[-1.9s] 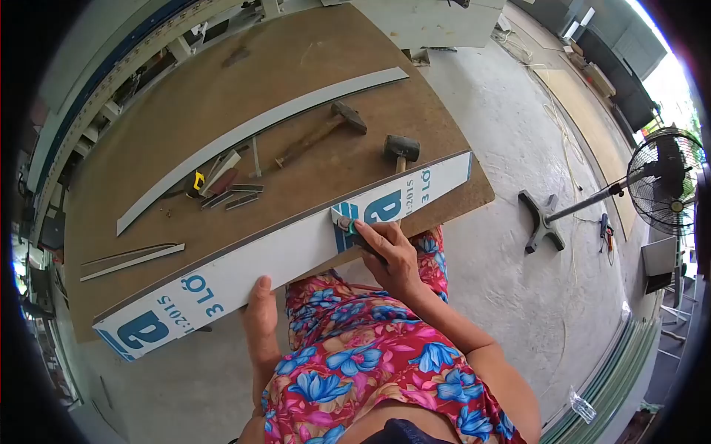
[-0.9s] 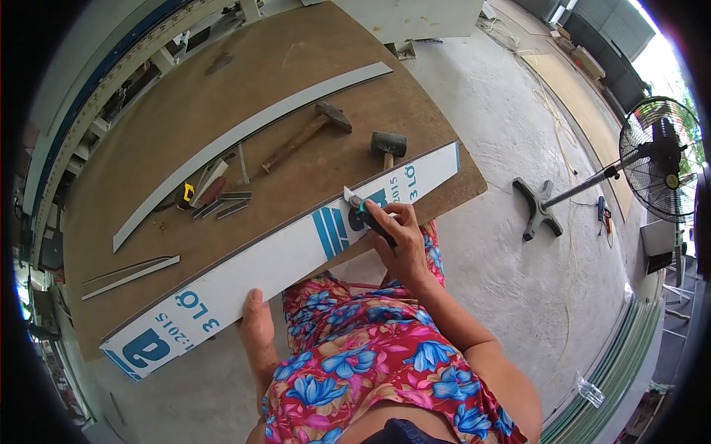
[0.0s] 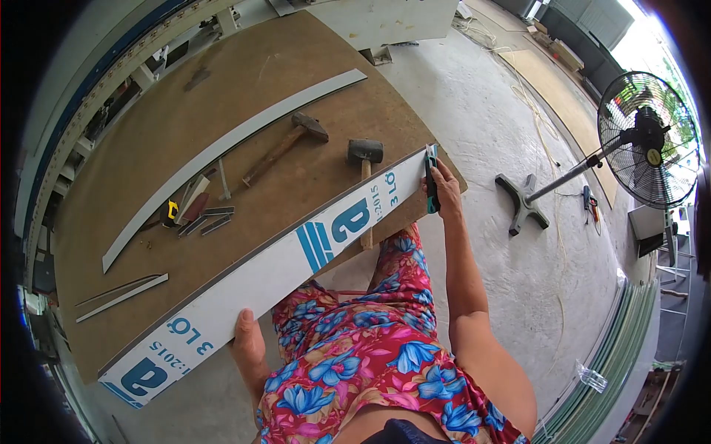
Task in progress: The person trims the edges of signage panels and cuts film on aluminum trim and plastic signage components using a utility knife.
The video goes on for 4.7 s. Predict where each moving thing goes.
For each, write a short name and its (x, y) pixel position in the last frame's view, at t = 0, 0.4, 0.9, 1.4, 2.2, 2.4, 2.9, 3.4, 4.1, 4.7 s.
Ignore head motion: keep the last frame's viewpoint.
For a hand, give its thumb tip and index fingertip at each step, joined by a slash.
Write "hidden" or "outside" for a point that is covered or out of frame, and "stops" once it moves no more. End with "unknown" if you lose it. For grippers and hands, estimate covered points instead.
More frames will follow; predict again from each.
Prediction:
long white panel with blue printed film: (286, 262) (284, 263) (284, 263) (283, 263) (278, 265) (276, 266) (268, 259) (258, 266) (241, 228) (237, 229)
green and black utility knife: (431, 181) (426, 186) (410, 198) (413, 195) (390, 208) (384, 215) (382, 217) (358, 239) (325, 210) (322, 227)
left hand: (245, 311)/(224, 288) (245, 311)/(224, 288) (246, 310)/(224, 289) (245, 309)/(226, 288) (242, 309)/(230, 288) (242, 308)/(228, 289) (235, 294)/(226, 274) (212, 288)/(217, 265) (208, 254)/(212, 231) (208, 251)/(207, 237)
right hand: (432, 168)/(432, 158) (426, 173)/(424, 162) (409, 186)/(407, 171) (411, 183)/(410, 169) (387, 202)/(388, 183) (381, 207)/(382, 188) (379, 210)/(377, 192) (353, 237)/(346, 212) (319, 214)/(319, 195) (317, 230)/(319, 201)

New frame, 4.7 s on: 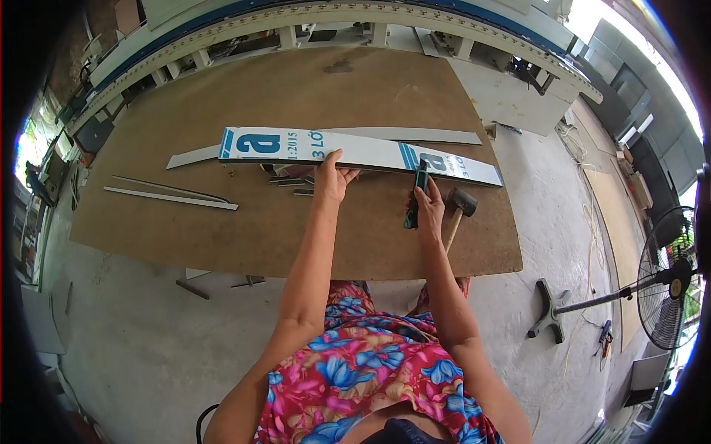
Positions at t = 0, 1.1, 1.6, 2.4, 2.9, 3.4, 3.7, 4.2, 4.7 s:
green and black utility knife: (419, 191) (391, 197) (405, 163) (373, 161) (360, 159) (359, 148) (347, 144) (380, 143) (433, 149)
left hand: (339, 149)/(339, 145) (342, 155)/(345, 147) (343, 155)/(345, 143) (340, 159)/(347, 146) (341, 156)/(351, 153) (331, 158)/(336, 145) stops
right hand: (417, 188)/(425, 175) (388, 194)/(398, 177) (405, 156)/(414, 144) (372, 155)/(379, 140) (357, 154)/(363, 138) (356, 163)/(362, 133) (356, 164)/(351, 136) (388, 165)/(384, 137) (439, 169)/(437, 144)

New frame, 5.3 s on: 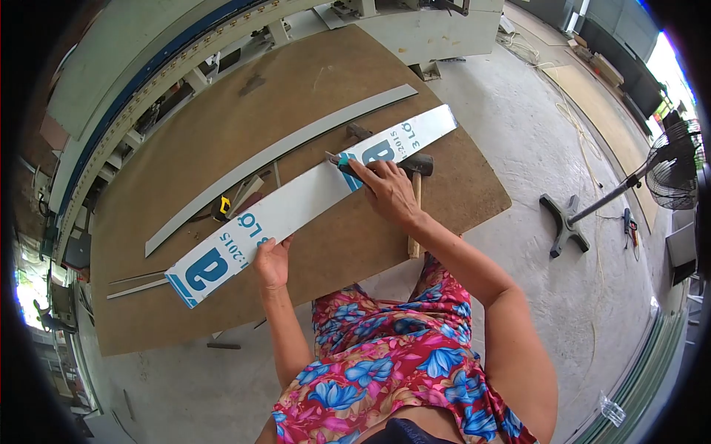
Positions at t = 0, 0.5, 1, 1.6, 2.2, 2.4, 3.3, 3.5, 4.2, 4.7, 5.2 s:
long white panel with blue printed film: (309, 195) (310, 195) (315, 192) (315, 193) (324, 211) (324, 220) (329, 216) (334, 213) (340, 207) (335, 207) (312, 223)
green and black utility knife: (350, 170) (396, 145) (424, 128) (454, 115) (391, 145) (369, 198) (424, 171) (443, 158) (471, 134) (500, 97) (352, 203)
left hand: (270, 240)/(265, 216) (270, 240)/(266, 214) (271, 241)/(265, 215) (271, 240)/(264, 214) (279, 258)/(276, 232) (284, 259)/(285, 239) (294, 261)/(284, 239) (293, 261)/(284, 238) (291, 259)/(283, 236) (296, 253)/(290, 227) (295, 249)/(296, 224)
right hand: (372, 185)/(356, 160) (410, 163)/(400, 138) (435, 145)/(428, 123) (464, 127)/(458, 111) (404, 157)/(389, 125) (400, 210)/(372, 185) (443, 186)/(424, 161) (458, 172)/(442, 147) (481, 146)/(472, 126) (499, 96)/(499, 87) (384, 210)/(349, 184)

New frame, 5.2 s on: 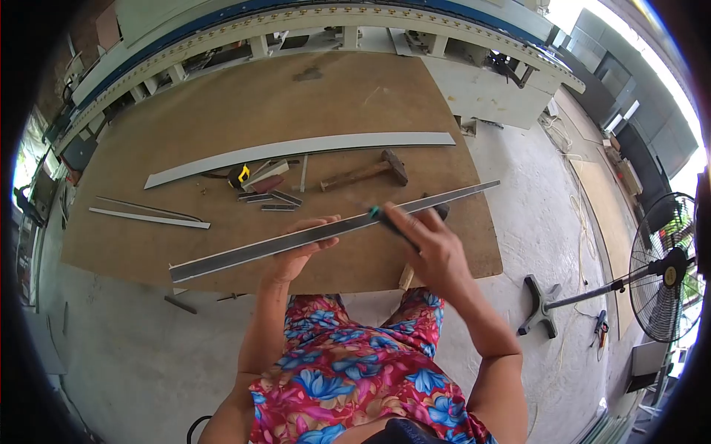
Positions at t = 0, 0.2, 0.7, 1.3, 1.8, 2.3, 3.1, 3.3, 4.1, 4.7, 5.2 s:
long white panel with blue printed film: (340, 228) (332, 244) (322, 249) (330, 250) (330, 247) (328, 243) (330, 237) (335, 229) (339, 236) (334, 242) (341, 241)
green and black utility knife: (389, 224) (355, 254) (375, 263) (393, 255) (420, 237) (476, 213) (390, 226) (380, 236) (367, 236) (368, 233) (380, 232)
left hand: (315, 245)/(324, 222) (311, 251)/(329, 237) (286, 254)/(327, 243) (294, 262)/(327, 247) (287, 260)/(324, 244) (282, 250)/(323, 241) (284, 229)/(307, 211) (276, 231)/(285, 217) (298, 267)/(283, 219) (304, 272)/(288, 221) (304, 274)/(287, 223)
right hand: (411, 241)/(394, 207) (388, 272)/(360, 246) (405, 287)/(379, 256) (416, 280)/(397, 248) (439, 257)/(425, 230) (485, 227)/(477, 204) (388, 239)/(395, 216) (380, 247)/(387, 228) (377, 257)/(373, 228) (377, 251)/(372, 224) (390, 250)/(386, 225)

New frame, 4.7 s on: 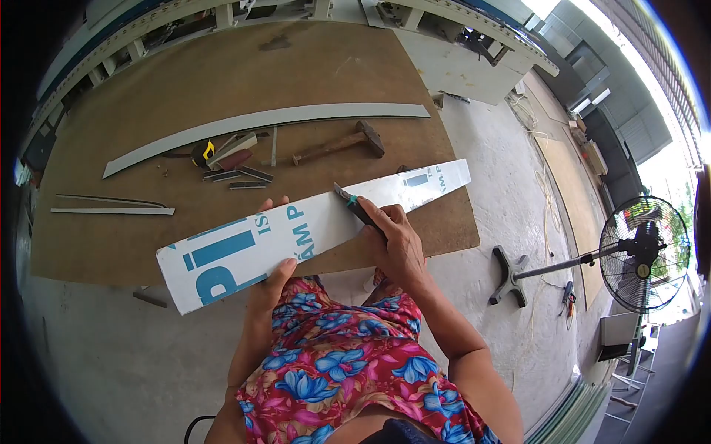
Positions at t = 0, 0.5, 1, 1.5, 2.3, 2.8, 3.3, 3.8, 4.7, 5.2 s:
long white panel with blue printed film: (325, 222) (332, 220) (336, 220) (336, 216) (349, 208) (351, 206) (329, 207) (328, 222) (325, 219) (313, 234)
green and black utility knife: (360, 210) (371, 208) (390, 203) (405, 195) (440, 178) (499, 171) (475, 197) (403, 222) (461, 202) (430, 214)
left hand: (295, 259)/(271, 201) (295, 261)/(270, 203) (295, 260)/(271, 202) (291, 256)/(269, 202) (292, 253)/(267, 197) (294, 254)/(269, 196) (244, 244)/(235, 204) (244, 265)/(232, 230) (241, 260)/(231, 226) (210, 243)/(236, 204)
right hand: (371, 230)/(364, 201) (382, 228)/(378, 201) (397, 220)/(395, 195) (409, 212)/(409, 188) (444, 192)/(446, 174) (496, 174)/(500, 167) (472, 209)/(477, 195) (416, 242)/(415, 214) (446, 215)/(462, 191) (419, 226)/(429, 218)

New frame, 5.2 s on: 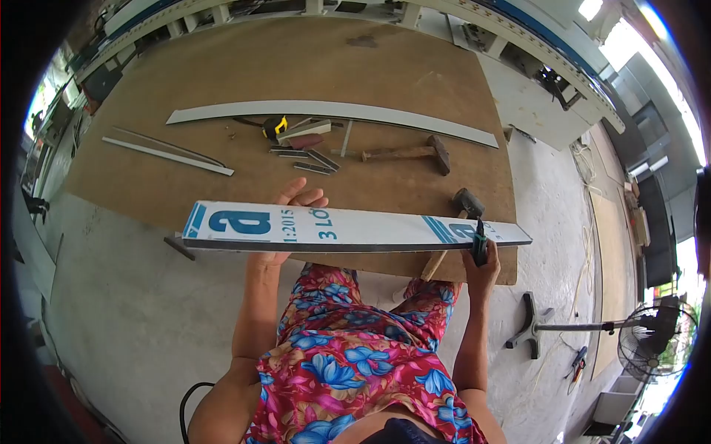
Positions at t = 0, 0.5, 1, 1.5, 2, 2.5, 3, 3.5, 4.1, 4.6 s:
long white panel with blue printed film: (369, 230) (359, 222) (360, 207) (379, 178) (363, 187) (362, 194) (359, 196) (361, 196) (363, 193) (367, 192)
green and black utility knife: (480, 241) (465, 233) (470, 209) (472, 182) (444, 178) (246, 226) (254, 224) (248, 220) (298, 210) (312, 206)
left hand: (270, 209)/(304, 181) (243, 219)/(251, 197) (213, 210)/(226, 200) (257, 209)/(241, 177) (262, 228)/(240, 180) (261, 239)/(237, 190) (261, 244)/(239, 193) stops
right hand: (467, 250)/(477, 244) (451, 241)/(465, 232) (459, 219)/(473, 207) (460, 186)/(466, 183) (436, 192)/(442, 166) (262, 247)/(249, 208) (269, 243)/(260, 206) (266, 241)/(257, 205) (310, 230)/(305, 197) (325, 228)/(320, 195)

